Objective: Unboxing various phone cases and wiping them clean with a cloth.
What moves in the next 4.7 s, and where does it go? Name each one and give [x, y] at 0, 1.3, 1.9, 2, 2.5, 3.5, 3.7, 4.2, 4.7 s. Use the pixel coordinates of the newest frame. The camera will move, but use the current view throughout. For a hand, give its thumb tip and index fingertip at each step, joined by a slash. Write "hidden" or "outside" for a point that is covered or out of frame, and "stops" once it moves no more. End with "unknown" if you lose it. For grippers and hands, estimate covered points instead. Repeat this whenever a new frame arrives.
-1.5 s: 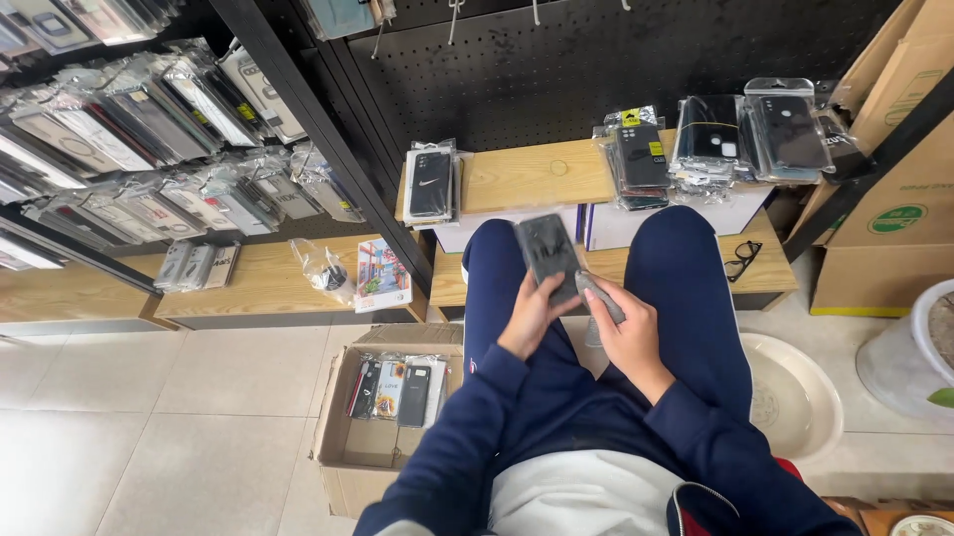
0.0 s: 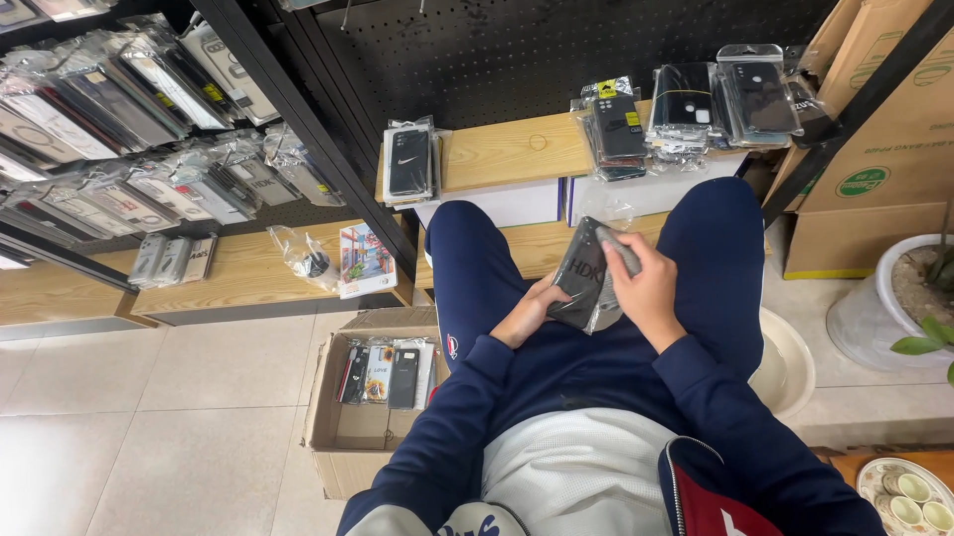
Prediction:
dark phone case in clear plastic sleeve: [586, 274] [566, 280] [567, 285] [557, 279] [567, 288] [558, 273] [572, 292] [551, 267] [557, 266]
gray cleaning cloth: [617, 256] [596, 276] [590, 282] [575, 296] [598, 276] [585, 282] [606, 270] [591, 277] [600, 273]
left hand: [574, 297]/[584, 273] [546, 260]/[576, 263] [545, 260]/[579, 264] [524, 249]/[566, 252] [568, 263]/[583, 273] [562, 257]/[562, 244] [576, 279]/[586, 262] [547, 251]/[555, 239] [546, 255]/[549, 265]
right hand: [608, 247]/[612, 246] [580, 271]/[581, 263] [575, 275]/[573, 269] [554, 289]/[551, 283] [585, 267]/[582, 261] [567, 275]/[568, 268] [594, 257]/[595, 252] [574, 271]/[576, 265] [583, 266]/[585, 260]

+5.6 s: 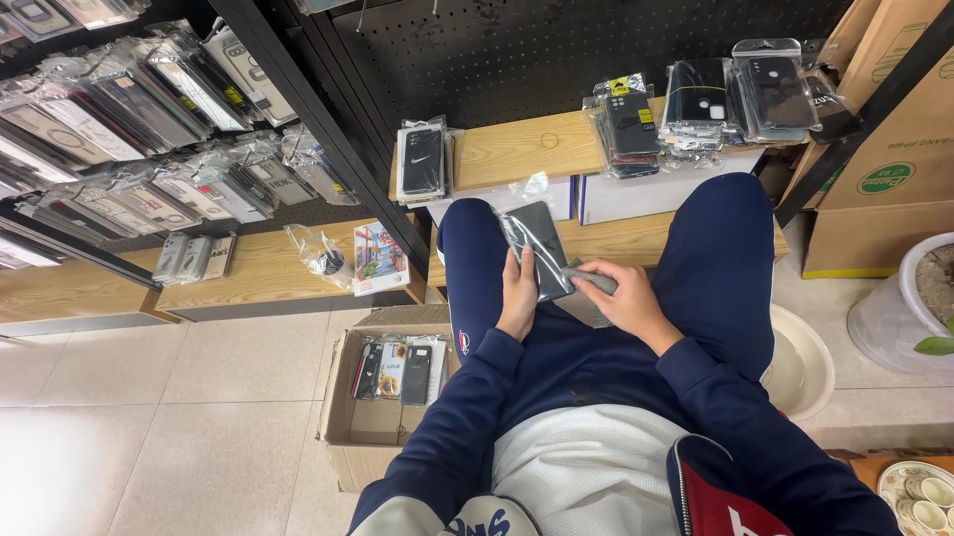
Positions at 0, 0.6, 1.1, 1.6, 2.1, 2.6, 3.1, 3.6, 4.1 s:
dark phone case in clear plastic sleeve: [538, 252] [589, 266] [587, 264] [580, 260] [568, 270] [577, 282] [570, 274] [569, 276] [536, 254]
gray cleaning cloth: [592, 287] [618, 264] [612, 269] [629, 257] [597, 280] [599, 282] [608, 268] [616, 264] [600, 272]
left hand: [522, 247]/[530, 243] [592, 281]/[595, 251] [586, 282]/[590, 255] [573, 259]/[577, 243] [560, 246]/[573, 243] [576, 252]/[586, 270] [555, 246]/[571, 259] [550, 246]/[567, 253] [509, 233]/[538, 232]
right hand: [576, 278]/[575, 273] [605, 249]/[605, 246] [592, 257]/[595, 249] [619, 244]/[621, 239] [580, 269]/[576, 261] [584, 271]/[572, 259] [591, 257]/[590, 249] [601, 250]/[602, 244] [583, 266]/[581, 257]

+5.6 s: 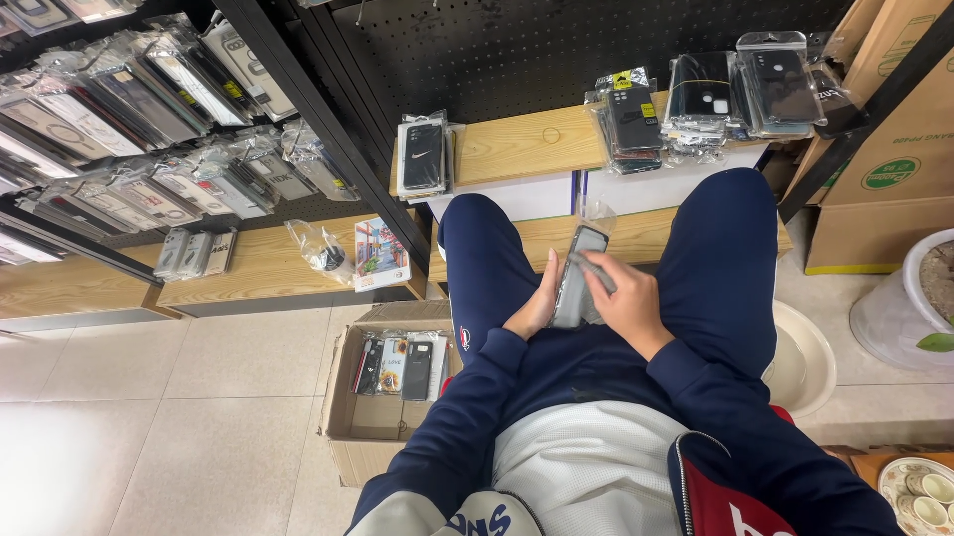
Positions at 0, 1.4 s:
dark phone case in clear plastic sleeve: [578, 277] [482, 148]
left hand: [568, 234]/[584, 240] [469, 188]/[467, 190]

